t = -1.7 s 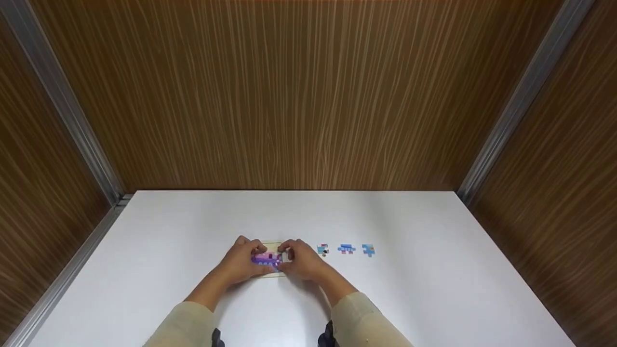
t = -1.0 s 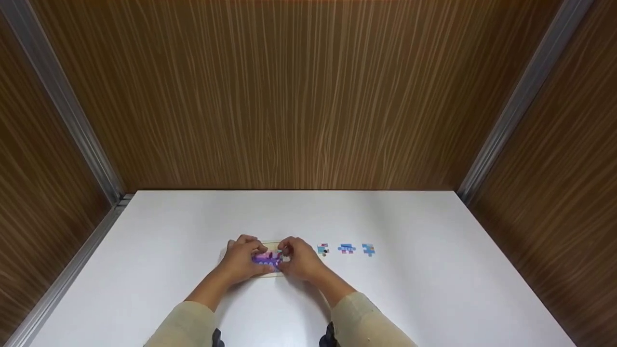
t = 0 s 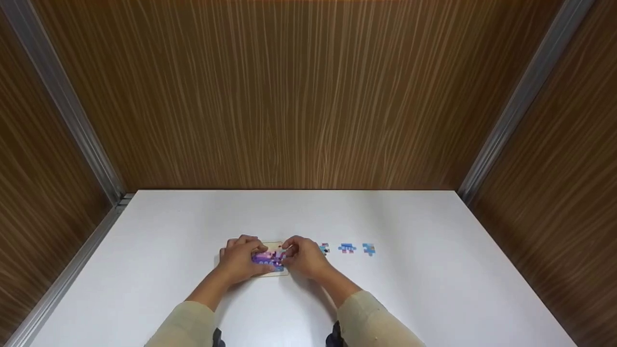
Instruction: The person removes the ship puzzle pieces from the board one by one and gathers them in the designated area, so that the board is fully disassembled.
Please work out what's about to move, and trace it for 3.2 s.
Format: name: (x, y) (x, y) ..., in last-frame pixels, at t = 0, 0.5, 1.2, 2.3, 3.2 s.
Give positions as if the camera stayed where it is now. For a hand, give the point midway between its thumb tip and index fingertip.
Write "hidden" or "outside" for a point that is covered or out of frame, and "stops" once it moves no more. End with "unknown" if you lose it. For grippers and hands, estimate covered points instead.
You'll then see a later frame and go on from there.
pink and purple edge puzzle piece with dark marks: (280, 255) (298, 253) (337, 258) (376, 267) (374, 267)
right hand: (289, 254) (307, 250) (347, 257) (384, 267) (379, 262)

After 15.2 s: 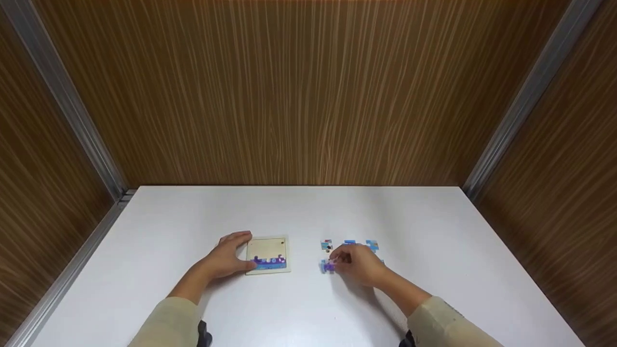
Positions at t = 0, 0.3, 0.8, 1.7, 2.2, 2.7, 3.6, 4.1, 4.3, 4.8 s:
left hand: (260, 247) (261, 247) (262, 246) (268, 253) (269, 260) stops
right hand: (339, 262) (341, 264) (340, 264) (293, 260) (285, 259) (285, 260) (287, 259) (289, 259) (290, 261) (296, 264)

